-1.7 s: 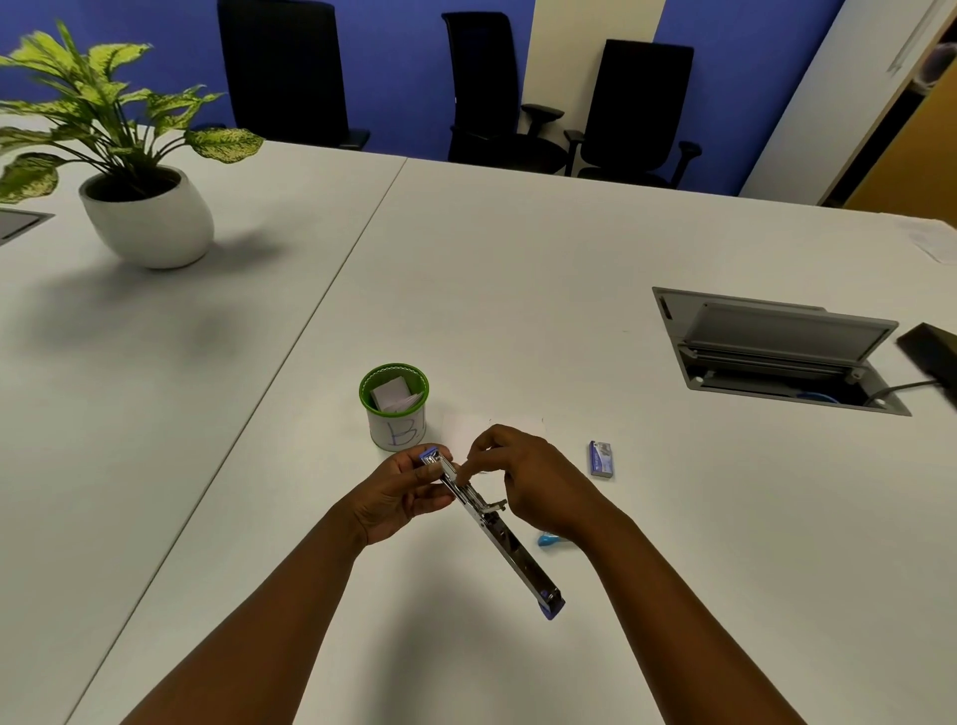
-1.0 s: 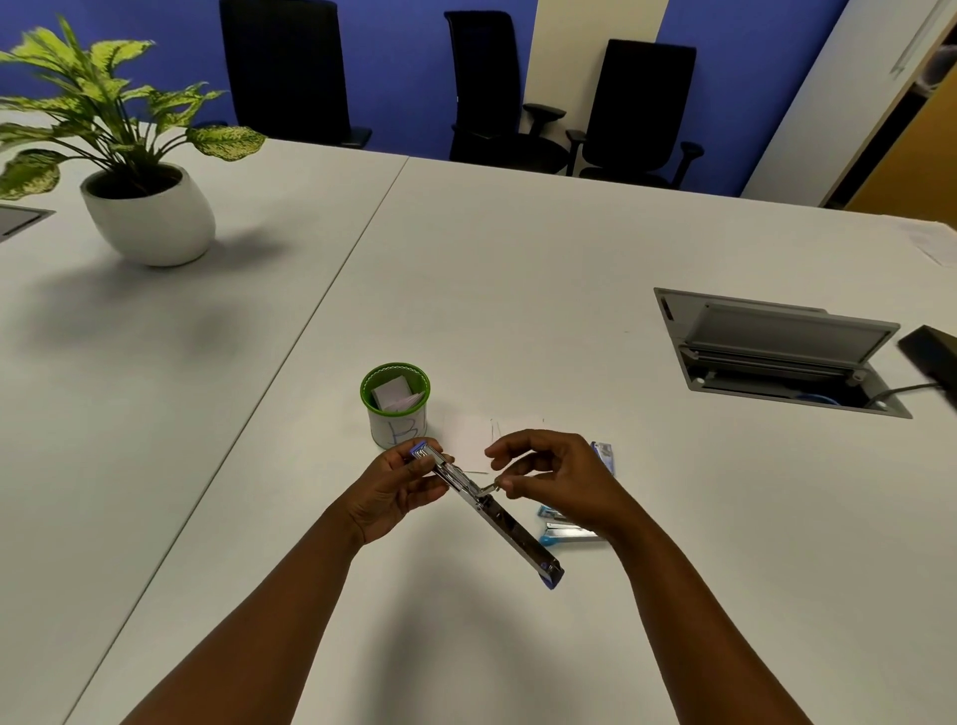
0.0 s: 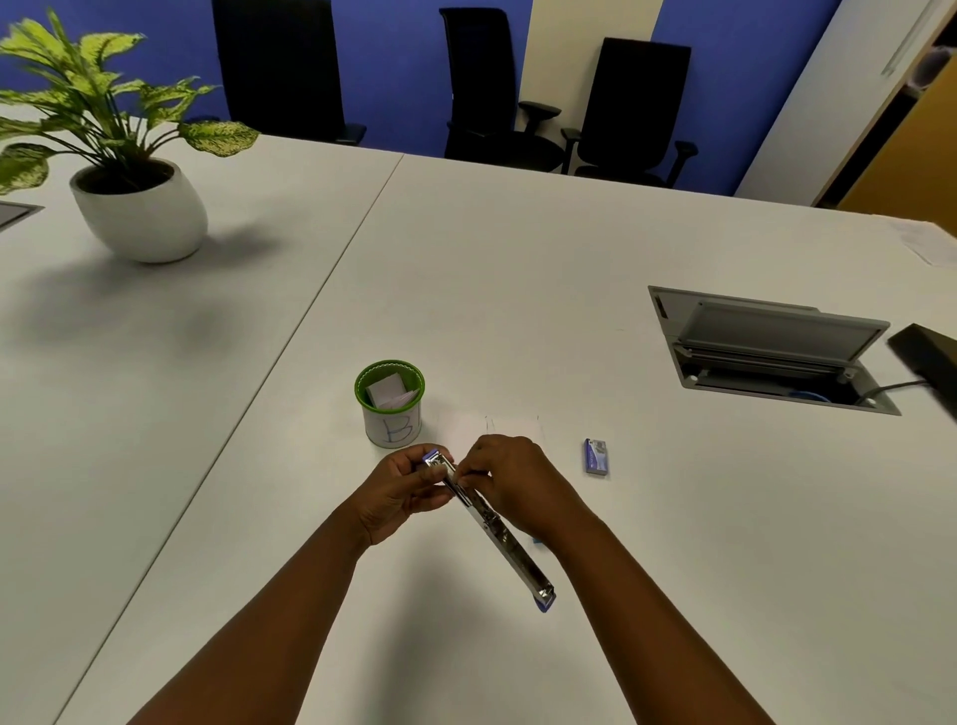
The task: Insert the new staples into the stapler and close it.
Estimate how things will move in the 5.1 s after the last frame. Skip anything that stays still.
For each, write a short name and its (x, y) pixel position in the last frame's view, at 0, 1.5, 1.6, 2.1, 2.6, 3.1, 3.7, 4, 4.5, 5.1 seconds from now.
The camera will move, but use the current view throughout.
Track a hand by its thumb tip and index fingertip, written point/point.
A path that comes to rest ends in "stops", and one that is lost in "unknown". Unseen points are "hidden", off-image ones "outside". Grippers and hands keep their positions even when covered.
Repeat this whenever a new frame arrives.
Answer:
dark blue and silver stapler: (487, 522) (492, 513) (492, 517) (492, 527) (497, 528) (486, 498) (468, 484) (470, 480) (480, 479) (486, 478)
left hand: (441, 473)/(450, 459) (443, 462)/(452, 443) (445, 463)/(454, 445) (456, 469)/(459, 456) (454, 466)/(463, 459) (429, 449)/(438, 433) (453, 462)/(459, 455) (453, 463)/(466, 445) (432, 441)/(460, 445) (396, 509)/(395, 477)
right hand: (461, 464)/(451, 465) (469, 460)/(460, 448) (464, 452)/(453, 433) (458, 461)/(451, 463) (467, 471)/(466, 469) (524, 528)/(490, 491) (465, 473)/(466, 434) (463, 455)/(440, 459) (445, 505)/(463, 456) (457, 486)/(462, 466)

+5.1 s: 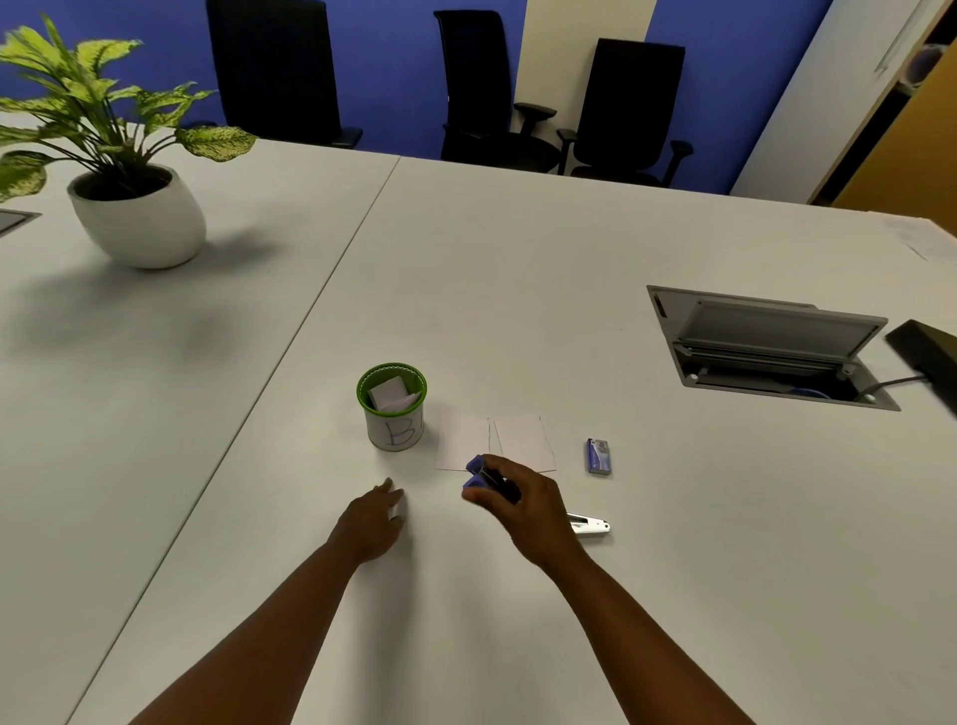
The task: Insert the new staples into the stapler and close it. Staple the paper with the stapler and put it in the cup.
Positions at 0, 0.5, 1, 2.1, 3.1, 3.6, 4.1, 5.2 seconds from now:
dark blue and silver stapler: (490, 480) (512, 524) (510, 506) (470, 535) (479, 545) stops
small white paper: (462, 441) (462, 441) (462, 441) (464, 428) (528, 428) (535, 437) (517, 458) (505, 473)
left hand: (400, 512)/(398, 480) (397, 506)/(395, 475) (446, 482)/(451, 443) (443, 474)/(451, 450) (486, 480)/(507, 444) (509, 453)/(510, 444) (482, 403)/(499, 444) (492, 457)/(497, 447)
right hand: (462, 488)/(466, 468) (495, 476)/(477, 501) (488, 499)/(489, 504) (458, 536)/(468, 493) (525, 443)/(528, 442) (531, 442)/(543, 426) (538, 448)/(524, 428) (512, 452)/(506, 445)

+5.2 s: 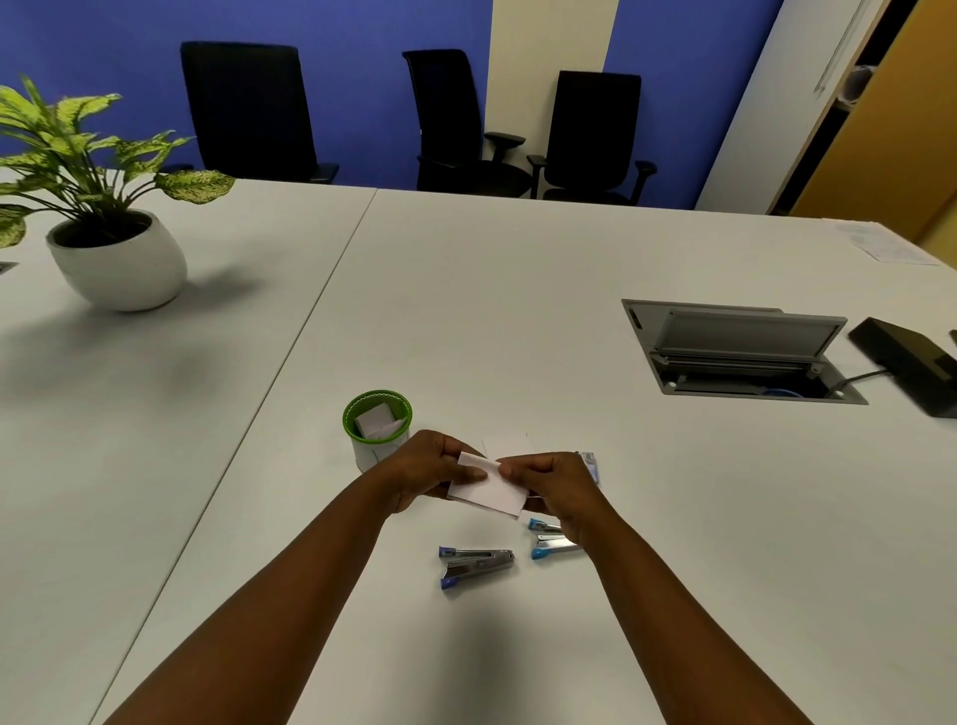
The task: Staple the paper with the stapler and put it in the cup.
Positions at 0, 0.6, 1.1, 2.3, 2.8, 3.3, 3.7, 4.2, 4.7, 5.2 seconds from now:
dark blue and silver stapler: (474, 564) (474, 564) (474, 564) (481, 538) (481, 522) (483, 522) (481, 524) (488, 525) stops
small white paper: (489, 486) (489, 492) (465, 486) (425, 463) (443, 475) (455, 494) (458, 492) (461, 489) (472, 476) (477, 469)
left hand: (481, 475)/(486, 465) (482, 457)/(481, 461) (466, 452)/(462, 456) (415, 447)/(415, 464) (446, 455)/(442, 470) (463, 462)/(461, 470) (463, 462)/(465, 471) (466, 463)/(469, 475) (463, 435)/(476, 461) (494, 464)/(493, 474)
right hand: (500, 468)/(494, 463) (479, 457)/(488, 469) (491, 488)/(474, 462) (475, 536)/(465, 520) (485, 474)/(446, 507) (471, 475)/(454, 501) (465, 480)/(455, 494) (465, 479)/(456, 492) (470, 470)/(463, 481) (470, 469)/(468, 481)

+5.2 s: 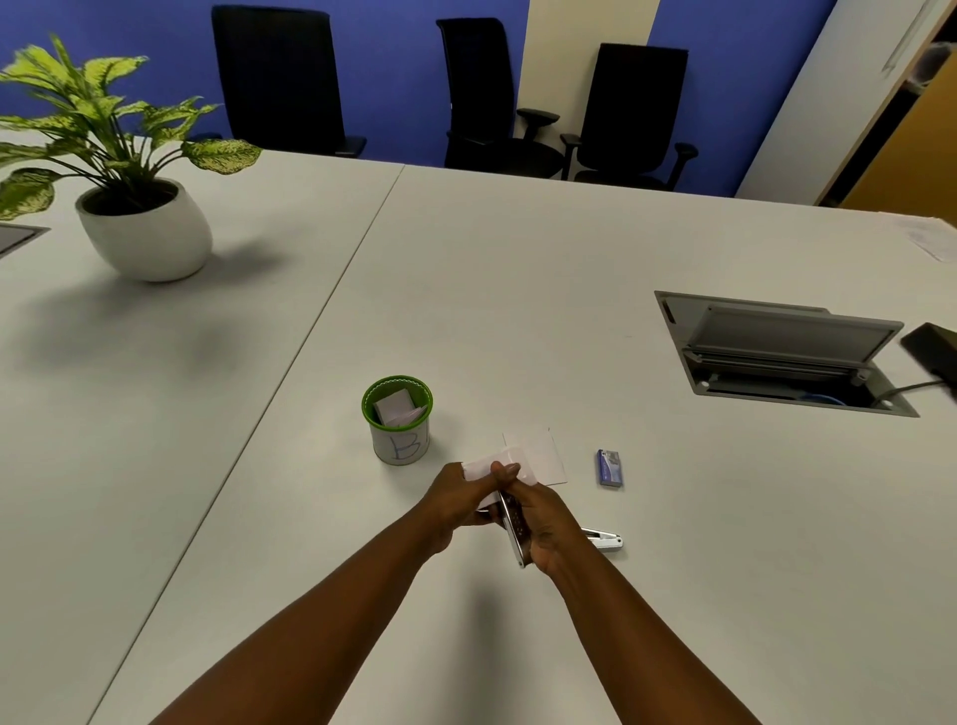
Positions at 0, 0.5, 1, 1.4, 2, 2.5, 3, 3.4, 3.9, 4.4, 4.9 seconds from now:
dark blue and silver stapler: (513, 523) (519, 510) (497, 509) (473, 554) (487, 559) stops
small white paper: (498, 465) (482, 452) (452, 447) (442, 453) (447, 451) (473, 453) (479, 447) (483, 443) (490, 451) (493, 460) (474, 415)
left hand: (516, 462)/(514, 471) (471, 430)/(474, 450) (433, 433)/(434, 440) (424, 444)/(422, 449) (430, 449)/(427, 447) (482, 453)/(490, 431) (443, 413)/(457, 424) (463, 437)/(473, 441) (474, 442)/(481, 441) (479, 451)/(483, 450) (409, 414)/(385, 406)
right hand: (491, 465)/(487, 476) (516, 449)/(487, 480) (488, 518)/(497, 479) (465, 564)/(459, 526) (475, 520)/(482, 496) (479, 466)/(469, 479) (499, 455)/(502, 445) (503, 449)/(507, 441) (493, 457)/(499, 441) (488, 467)/(497, 449) (504, 425)/(500, 417)

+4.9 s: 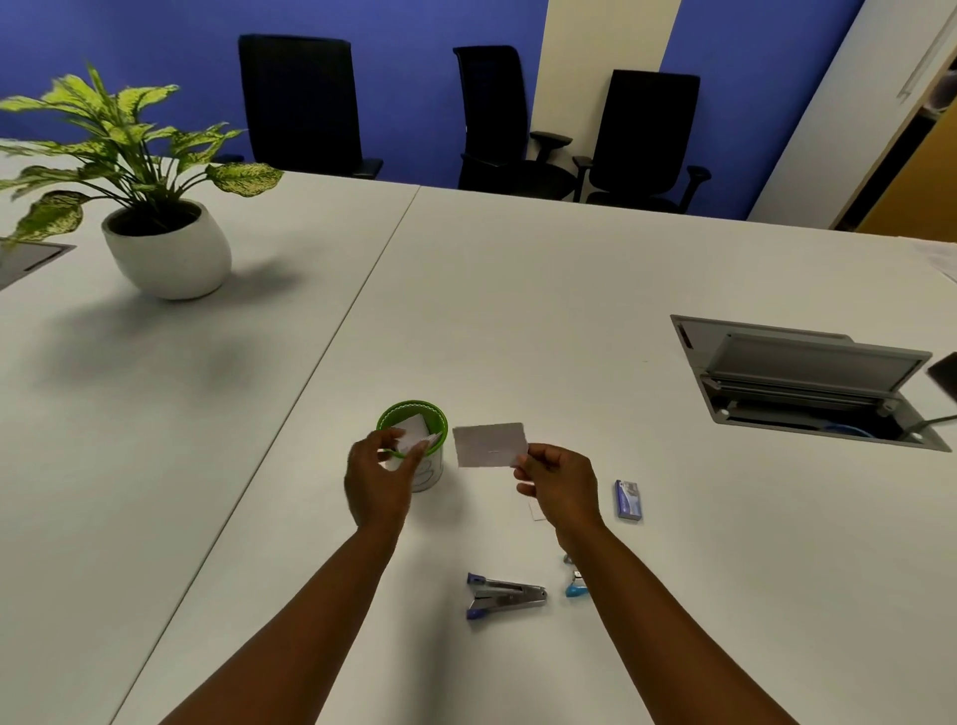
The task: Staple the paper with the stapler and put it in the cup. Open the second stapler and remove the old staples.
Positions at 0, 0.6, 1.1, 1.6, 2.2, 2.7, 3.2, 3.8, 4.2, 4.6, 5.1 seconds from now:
light blue and silver stapler: (576, 580) (576, 580) (576, 580) (576, 580) (576, 580) (576, 580) (576, 580) (599, 567) (604, 558) (606, 574) (618, 603)
small white paper: (490, 444) (420, 420) (422, 438) stops
left hand: (425, 442)/(400, 433) (439, 451)/(395, 412) (437, 451)/(388, 409) (438, 454)/(379, 407) (405, 525)/(372, 493) (425, 575)/(381, 501) (427, 576)/(381, 500) (426, 576)/(381, 502) (415, 534)/(387, 493) (497, 487)/(514, 503) (495, 473)/(528, 498)
right hand: (522, 456)/(518, 446) (456, 406)/(440, 401) (438, 422)/(422, 408) (509, 469)/(485, 453) (509, 614)/(495, 555) (506, 601)/(496, 572) (506, 583)/(509, 555) (581, 588)/(588, 531) (583, 565)/(586, 533) (603, 490)/(552, 492) (598, 481)/(552, 495)

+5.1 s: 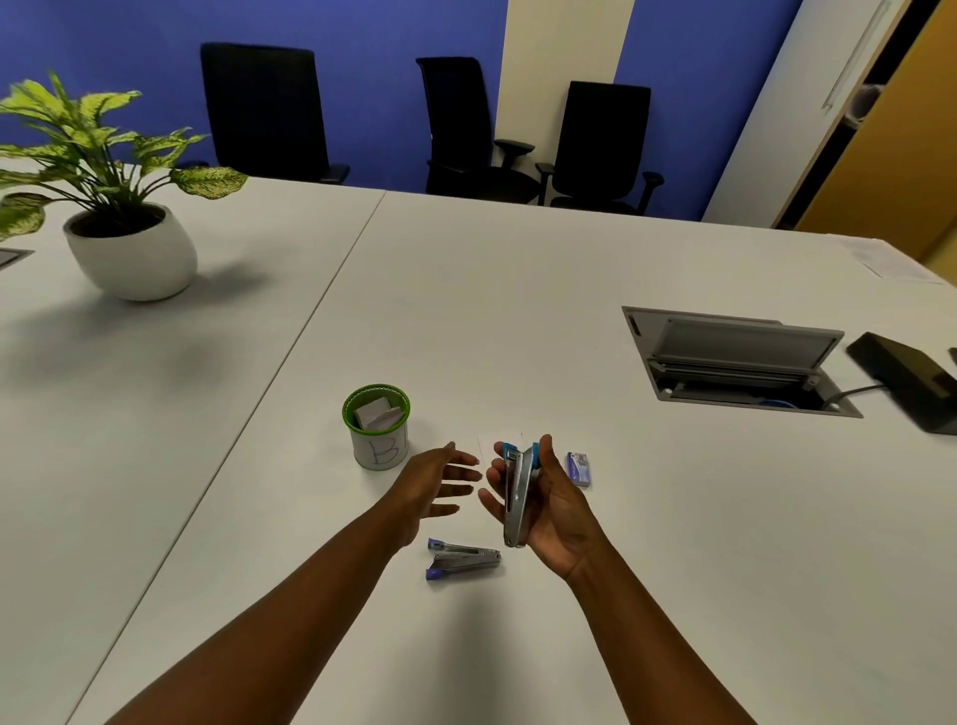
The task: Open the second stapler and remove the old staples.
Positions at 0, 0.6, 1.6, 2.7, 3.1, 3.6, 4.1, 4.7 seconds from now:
light blue and silver stapler: (519, 493) (505, 483) (473, 481) (418, 456) (402, 468) (429, 481) (435, 496) (419, 483)
left hand: (449, 440)/(479, 460) (466, 436)/(487, 452) (447, 439)/(469, 458) (367, 401)/(400, 402) (370, 396)/(402, 408) (407, 393)/(433, 405) (417, 412)/(445, 432) (396, 400)/(423, 413)
right hand: (538, 439)/(496, 451) (527, 433)/(479, 446) (483, 428)/(484, 450) (453, 487)/(470, 475) (402, 544)/(429, 497) (439, 429)/(424, 396) (433, 448)/(432, 440) (432, 482)/(428, 475)

